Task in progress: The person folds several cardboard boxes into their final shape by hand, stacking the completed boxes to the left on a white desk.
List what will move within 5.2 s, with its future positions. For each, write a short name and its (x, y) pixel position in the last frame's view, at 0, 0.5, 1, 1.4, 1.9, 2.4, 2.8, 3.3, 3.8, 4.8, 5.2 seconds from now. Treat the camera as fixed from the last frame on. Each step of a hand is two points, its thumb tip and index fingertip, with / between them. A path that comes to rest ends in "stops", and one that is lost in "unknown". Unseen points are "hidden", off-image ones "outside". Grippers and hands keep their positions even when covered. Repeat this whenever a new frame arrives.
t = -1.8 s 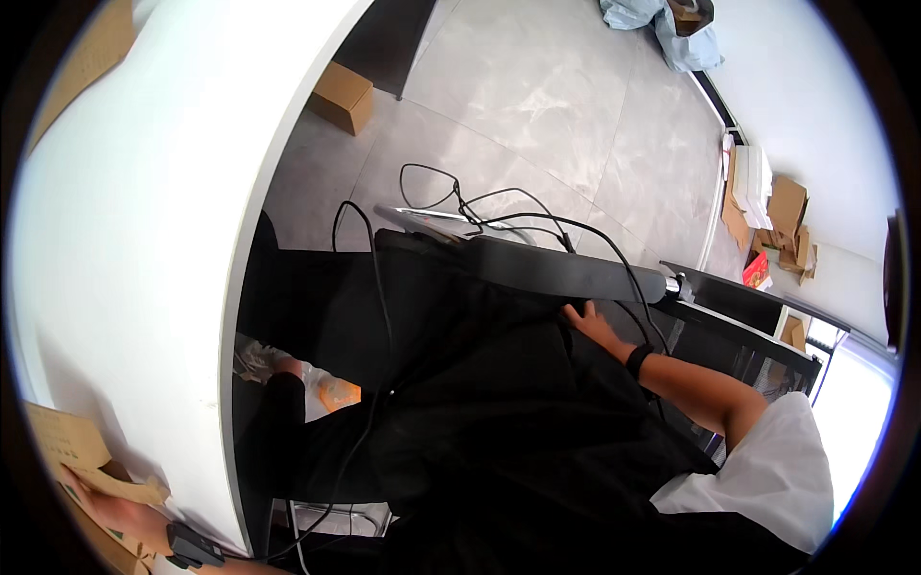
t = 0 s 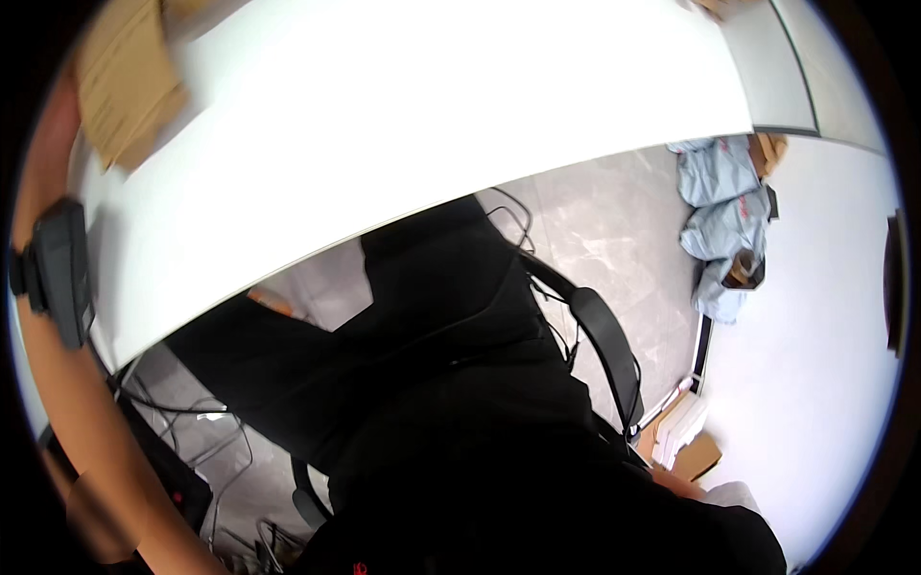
right hand: (549, 442)/(543, 415) (538, 462)/(525, 440) (550, 429)/(541, 405) (644, 310)/(593, 231) unknown

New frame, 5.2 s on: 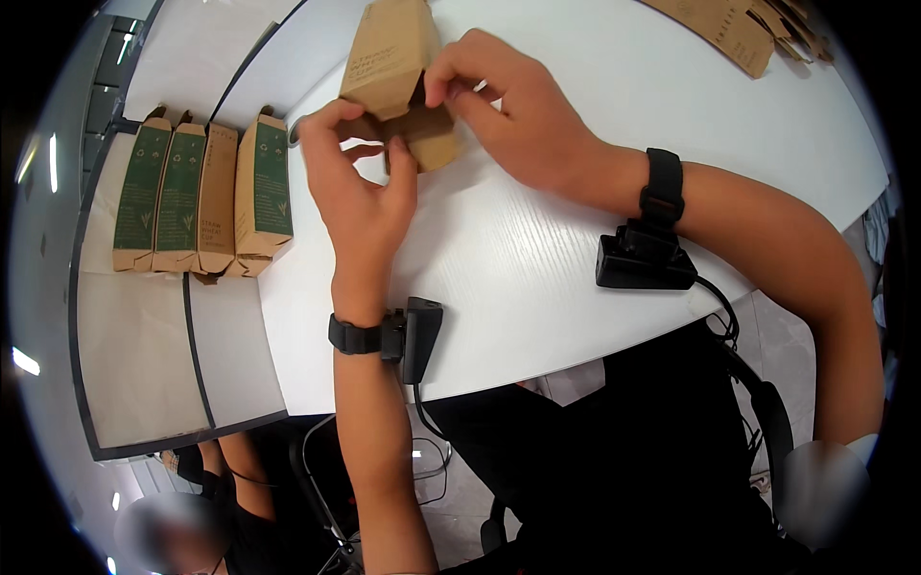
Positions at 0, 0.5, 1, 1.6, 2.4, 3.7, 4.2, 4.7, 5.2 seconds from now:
brown and green cardboard box: (396, 72) (396, 95) (403, 69) (367, 91) (416, 76) (411, 70) (413, 71) (383, 89) (352, 76)
left hand: (411, 138)/(369, 101) (351, 123)/(354, 106) (391, 137)/(407, 88) (314, 123)/(327, 110) (417, 139)/(368, 65) (414, 114)/(391, 116) (410, 114)/(383, 123) (443, 131)/(337, 92) (354, 119)/(302, 122)
right hand: (457, 90)/(442, 98) (457, 133)/(413, 105) (451, 110)/(433, 66) (428, 112)/(403, 69) (429, 89)/(415, 22) (436, 125)/(405, 47) (436, 120)/(410, 30) (457, 163)/(395, 79) (454, 165)/(413, 147)

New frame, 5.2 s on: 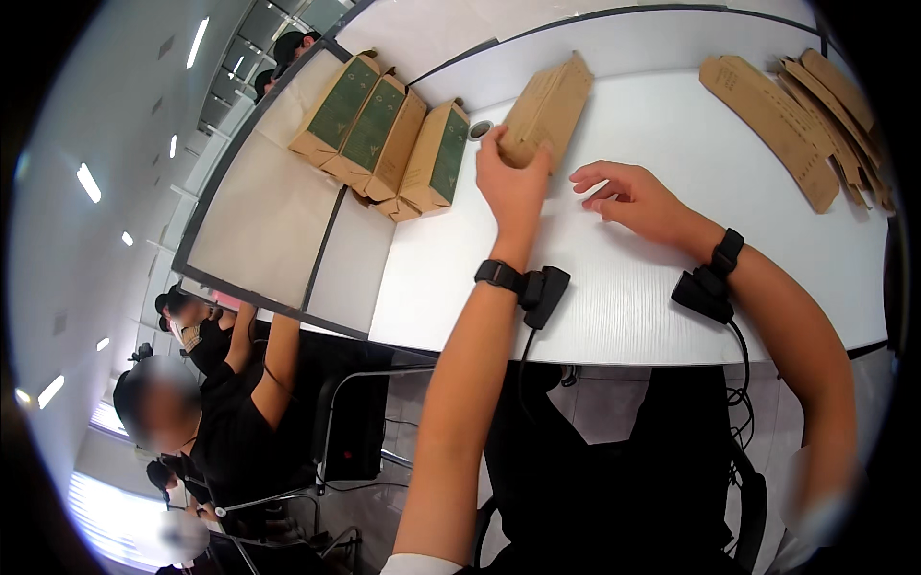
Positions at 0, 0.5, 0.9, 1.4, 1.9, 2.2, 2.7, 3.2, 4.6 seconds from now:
brown and green cardboard box: (547, 112) (286, 83) (322, 84) stops
brown and green cardboard box: (770, 126) (770, 126) (770, 126) (770, 126) (662, 110) (548, 106) (606, 116) (627, 116) (617, 124)
left hand: (542, 144)/(501, 127) (269, 101)/(242, 108) (408, 76)/(377, 49) (585, 152)/(581, 126) (628, 141)/(588, 102) (626, 135)/(569, 93) (611, 129)/(585, 84) (597, 134)/(601, 113) (601, 144)/(602, 121)
right hand: (599, 207)/(576, 183) (599, 210)/(588, 208) (597, 210)/(590, 209) (689, 123)/(691, 75) (678, 117)/(696, 99) (644, 140)/(613, 87) (644, 120)/(647, 90) (629, 151)/(632, 98) (649, 125)/(655, 124)

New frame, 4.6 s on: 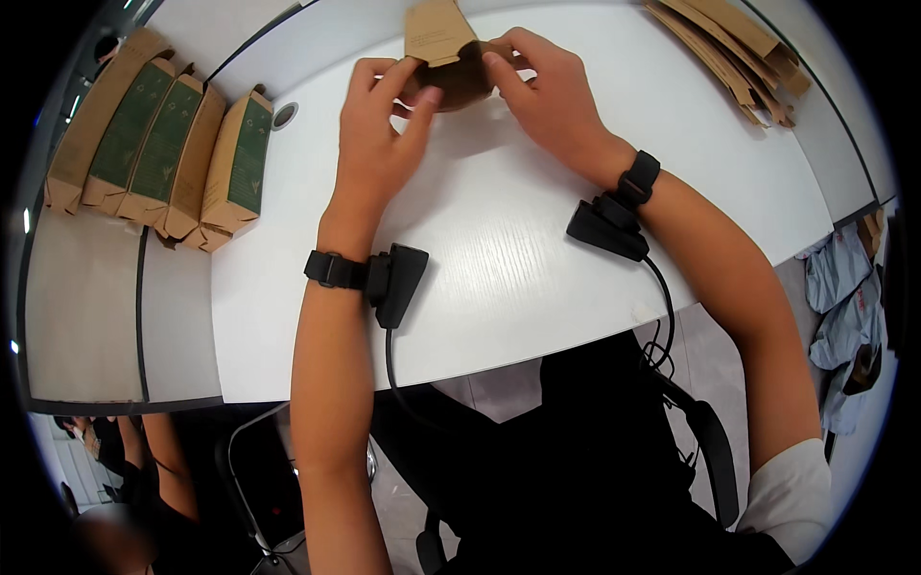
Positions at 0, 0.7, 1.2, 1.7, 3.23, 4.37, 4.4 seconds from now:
brown and green cardboard box: (443, 57) (429, 61) (432, 52) (451, 39) (474, 43) (392, 64) (370, 67)
left hand: (425, 94)/(423, 66) (429, 91)/(415, 83) (445, 98)/(432, 83) (404, 82)/(404, 60) (435, 96)/(423, 73) (386, 120)/(336, 98) (372, 124)/(321, 105)
right hand: (487, 60)/(494, 59) (487, 61)/(471, 30) (478, 65)/(452, 30) (465, 101)/(432, 39) (455, 104)/(423, 62) (470, 109)/(456, 59) (471, 109)/(456, 61)

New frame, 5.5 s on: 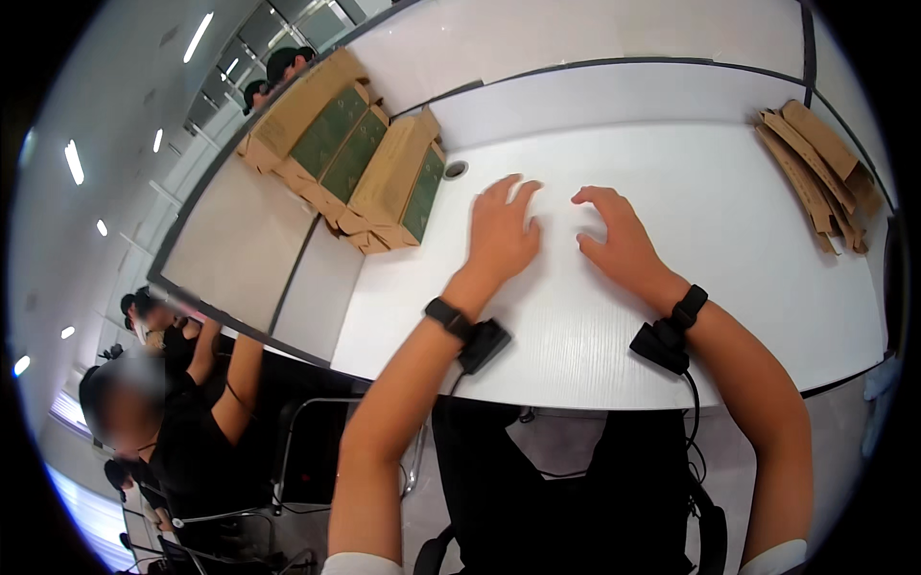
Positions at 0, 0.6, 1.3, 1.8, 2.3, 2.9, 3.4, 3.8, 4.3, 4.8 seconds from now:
flattened brown cardboard box: (799, 184) (799, 163) (740, 133) (602, 200) stops
left hand: (522, 220)/(528, 184) (542, 226)/(547, 207) (568, 219)/(567, 201) (367, 237)/(353, 232) (353, 237)/(339, 234) (346, 232)/(340, 230) (347, 235)/(342, 226) (351, 238)/(343, 222) (352, 239)/(343, 221) (349, 236)/(343, 233)
right hand: (586, 238)/(578, 203) (787, 169)/(806, 142) (778, 160)/(766, 134) (517, 246)/(503, 222) (516, 251)/(507, 233) stops

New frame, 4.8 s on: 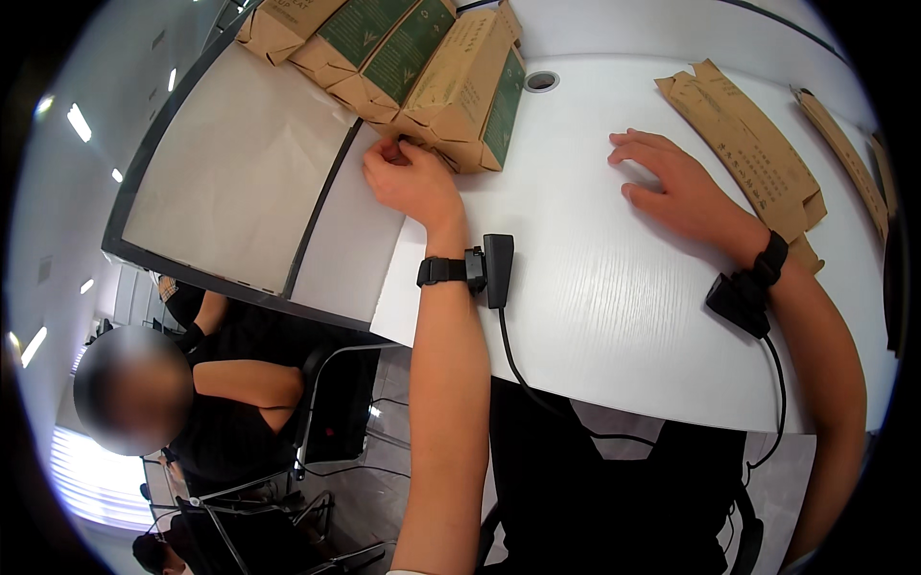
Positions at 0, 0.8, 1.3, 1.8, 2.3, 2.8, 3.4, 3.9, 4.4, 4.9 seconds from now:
left hand: (402, 148)/(393, 144) (404, 152)/(398, 140) (401, 147)/(398, 136) (404, 151)/(390, 135) (414, 153)/(395, 131) (411, 154)/(392, 138) (423, 150)/(405, 131) (417, 148)/(394, 123) (417, 149)/(398, 129) (413, 156)/(396, 147)

